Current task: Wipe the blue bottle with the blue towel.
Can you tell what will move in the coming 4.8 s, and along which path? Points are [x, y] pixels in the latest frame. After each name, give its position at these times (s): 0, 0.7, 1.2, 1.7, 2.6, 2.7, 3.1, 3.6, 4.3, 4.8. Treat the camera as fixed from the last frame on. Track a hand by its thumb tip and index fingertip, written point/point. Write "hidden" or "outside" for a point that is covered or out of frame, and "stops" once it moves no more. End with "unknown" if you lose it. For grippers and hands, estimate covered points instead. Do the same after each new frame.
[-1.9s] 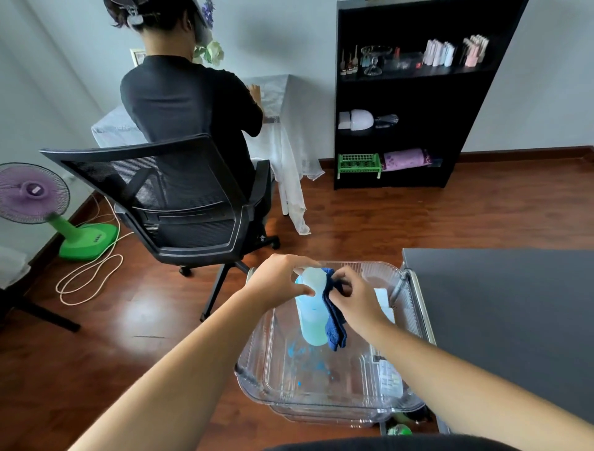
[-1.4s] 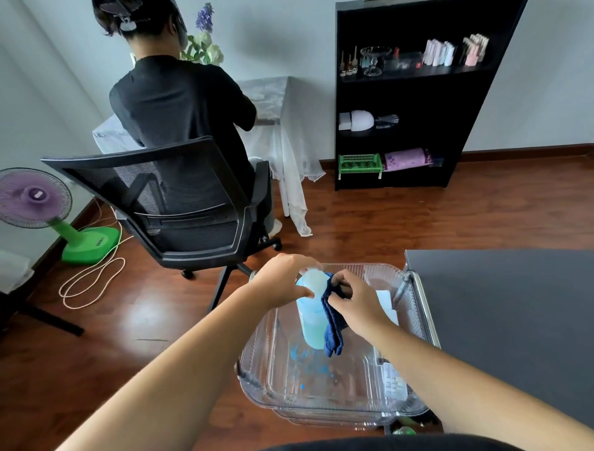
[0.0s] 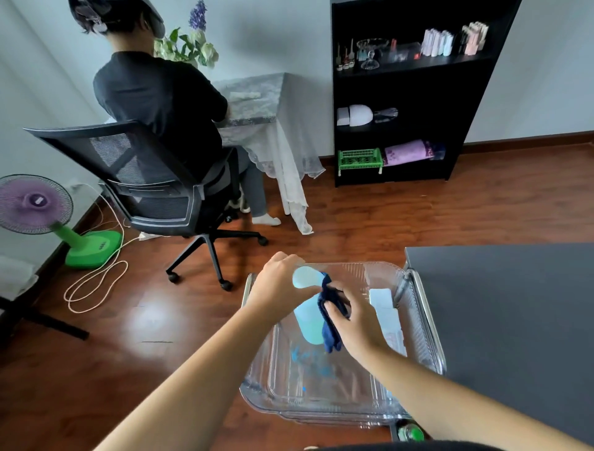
light blue plastic bottle: [310, 307] [313, 308] [314, 316] [311, 322] [303, 314] [302, 313] [300, 312] [298, 304] [302, 300] [301, 306]
dark blue towel: [331, 312] [334, 312] [344, 310] [330, 326] [321, 308] [320, 308] [306, 310] [304, 310] [310, 311] [317, 308]
left hand: [317, 286]/[306, 263] [313, 289]/[315, 261] [315, 299]/[322, 270] [324, 296]/[313, 274] [316, 290]/[303, 269] [314, 289]/[303, 266] [313, 291]/[300, 269] [314, 286]/[298, 269] [320, 284]/[300, 271] [305, 293]/[311, 266]
right hand: [327, 304]/[325, 288] [331, 291]/[324, 287] [327, 280]/[316, 279] [322, 296]/[327, 287] [325, 294]/[313, 283] [321, 296]/[312, 282] [310, 300]/[311, 272] [303, 310]/[311, 277] [305, 305]/[315, 272] [303, 303]/[305, 265]

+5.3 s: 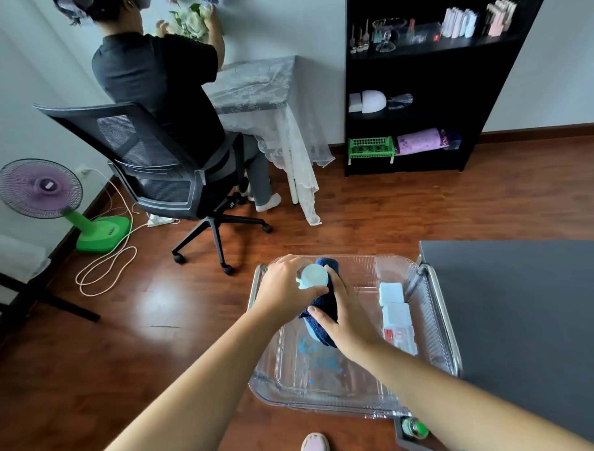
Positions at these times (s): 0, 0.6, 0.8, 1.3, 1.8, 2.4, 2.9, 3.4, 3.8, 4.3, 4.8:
light blue plastic bottle: [315, 296] [311, 297] [312, 300] [313, 305] [311, 303] [311, 301] [311, 297] [317, 290] [329, 283] [328, 278] [316, 264]
dark blue towel: [324, 305] [320, 303] [323, 303] [329, 302] [329, 302] [340, 314] [337, 310] [341, 293] [346, 279] [329, 251] [331, 285]
left hand: [326, 286]/[314, 264] [321, 281]/[300, 268] [324, 280]/[309, 264] [324, 285]/[306, 266] [324, 284]/[308, 260] [323, 314]/[288, 269] [330, 310]/[302, 276] [323, 276]/[315, 257] [327, 249]/[295, 215] [321, 228]/[309, 200] [311, 216]/[300, 188]
right hand: [309, 305]/[323, 265] [305, 306]/[319, 262] [304, 316]/[321, 266] [314, 317]/[317, 263] [317, 312]/[316, 262] [335, 307]/[330, 274] [333, 297]/[331, 276] [333, 274]/[325, 253] [332, 251]/[343, 218] [319, 243]/[318, 200] [319, 279]/[316, 232]

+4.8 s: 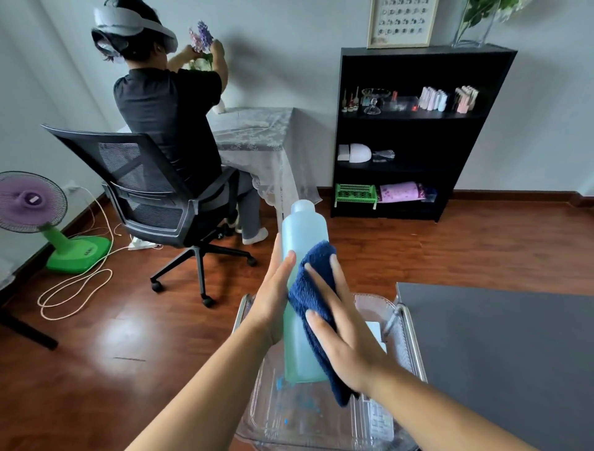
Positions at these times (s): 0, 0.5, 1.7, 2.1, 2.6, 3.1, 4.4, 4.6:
light blue plastic bottle: [303, 293] [305, 285] [328, 257] [344, 260] [330, 245] [342, 256] [366, 248] [341, 233]
dark blue towel: [316, 312] [325, 329] [356, 254] [357, 243] [360, 304] [370, 241] [375, 189] [374, 238]
left hand: [302, 250]/[294, 224] [299, 242]/[295, 218] [321, 224]/[324, 218] [351, 233]/[334, 198] [337, 233]/[316, 190] [347, 236]/[331, 193] [396, 257]/[337, 179] [359, 232]/[319, 171]
right hand: [306, 306]/[306, 263] [315, 315]/[325, 266] [345, 231]/[337, 201] [355, 217]/[370, 178] [356, 279]/[359, 231] [358, 211]/[346, 185] [370, 153]/[374, 116] [362, 211]/[355, 171]

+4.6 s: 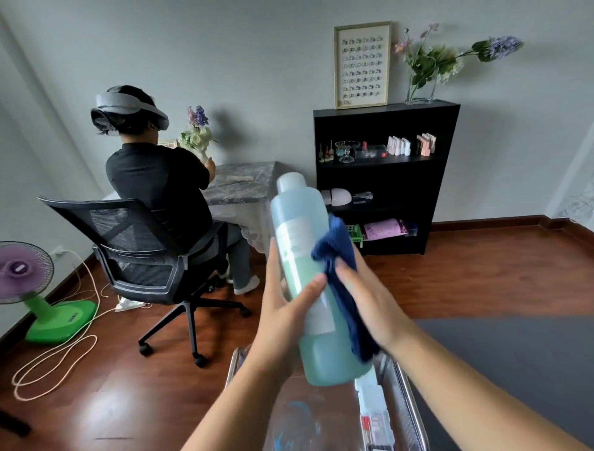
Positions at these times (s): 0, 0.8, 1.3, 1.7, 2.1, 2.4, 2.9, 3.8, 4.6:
light blue plastic bottle: [315, 282] [309, 276] [329, 295] [305, 259] [324, 288] [303, 271] [310, 271] [309, 290] [296, 328]
dark blue towel: [343, 284] [341, 283] [341, 245] [336, 321] [348, 243] [335, 324] [351, 284] [320, 313] [319, 368]
left hand: [328, 279]/[291, 230] [331, 279]/[296, 225] [342, 287]/[320, 247] [309, 257]/[304, 232] [357, 295]/[306, 236] [307, 264]/[285, 225] [323, 269]/[310, 236] [306, 254]/[305, 236] [297, 314]/[295, 310]
right hand: [329, 261]/[321, 227] [327, 258]/[318, 224] [333, 217]/[330, 189] [327, 285]/[328, 243] [335, 212]/[321, 198] [327, 290]/[325, 246] [331, 252]/[320, 230] [311, 287]/[322, 247] [312, 335]/[313, 301]

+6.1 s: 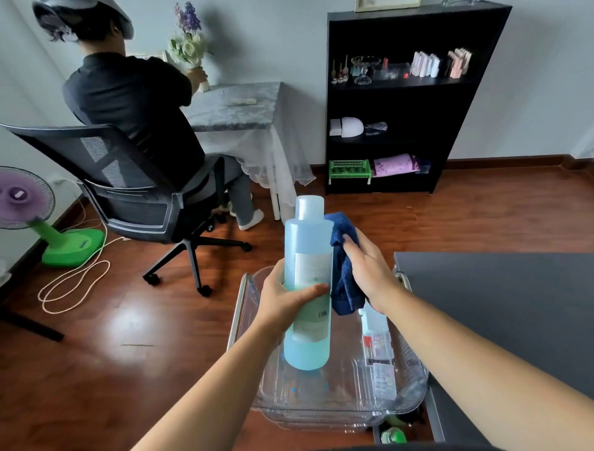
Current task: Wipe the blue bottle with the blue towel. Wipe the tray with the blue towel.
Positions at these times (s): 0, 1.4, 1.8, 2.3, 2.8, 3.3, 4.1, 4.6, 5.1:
light blue plastic bottle: [308, 284] [335, 283] stops
dark blue towel: [344, 265] [347, 350] [301, 335] [295, 343] [291, 325] [290, 321] [294, 343] [313, 351] [322, 364]
left hand: [329, 287]/[310, 264] [309, 318]/[289, 280] [270, 318]/[254, 278] [258, 314]/[247, 276] [247, 314]/[246, 274] [245, 313]/[246, 272] [244, 304]/[247, 268] [260, 309]/[247, 269] [350, 296]/[337, 255]
right hand: [342, 235]/[329, 226] [341, 321]/[334, 311] [295, 319]/[293, 300] [277, 367]/[271, 338] [270, 343]/[268, 317] [276, 328]/[277, 304] [280, 364]/[269, 339] [302, 372]/[288, 347] [316, 384]/[297, 365]

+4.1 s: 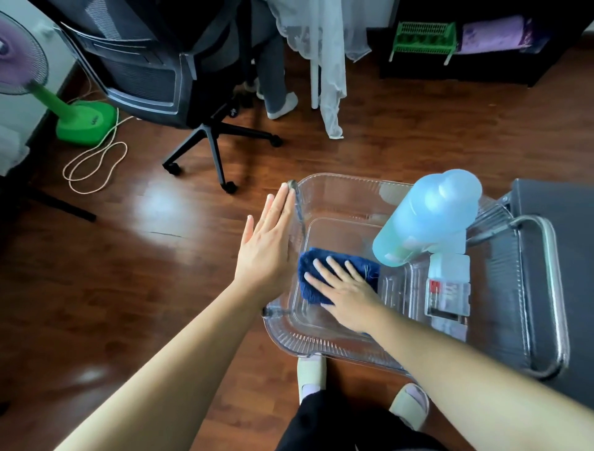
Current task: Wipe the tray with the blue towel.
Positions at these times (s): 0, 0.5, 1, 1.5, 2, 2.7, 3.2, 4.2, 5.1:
light blue plastic bottle: [425, 219] [425, 219] [430, 223] [349, 239] [331, 238] [330, 229] [331, 231] [332, 241] [344, 245]
dark blue towel: [337, 277] [360, 290] [370, 307] [369, 308] [369, 310] [379, 286] [386, 245] [374, 235] [377, 235]
left hand: [283, 236]/[288, 185] [304, 244]/[288, 186] [449, 250]/[440, 181] [369, 261]/[353, 196] [353, 264]/[327, 188] [349, 253]/[321, 190] [347, 256]/[319, 195] [341, 263]/[323, 194] [378, 253]/[348, 203]
right hand: [318, 299]/[307, 269] [344, 312]/[329, 282] [360, 328]/[339, 303] [358, 331]/[340, 302] [355, 332]/[343, 298] [350, 302]/[351, 268] [362, 257]/[362, 229] [375, 233]/[369, 185] [402, 307]/[374, 268]

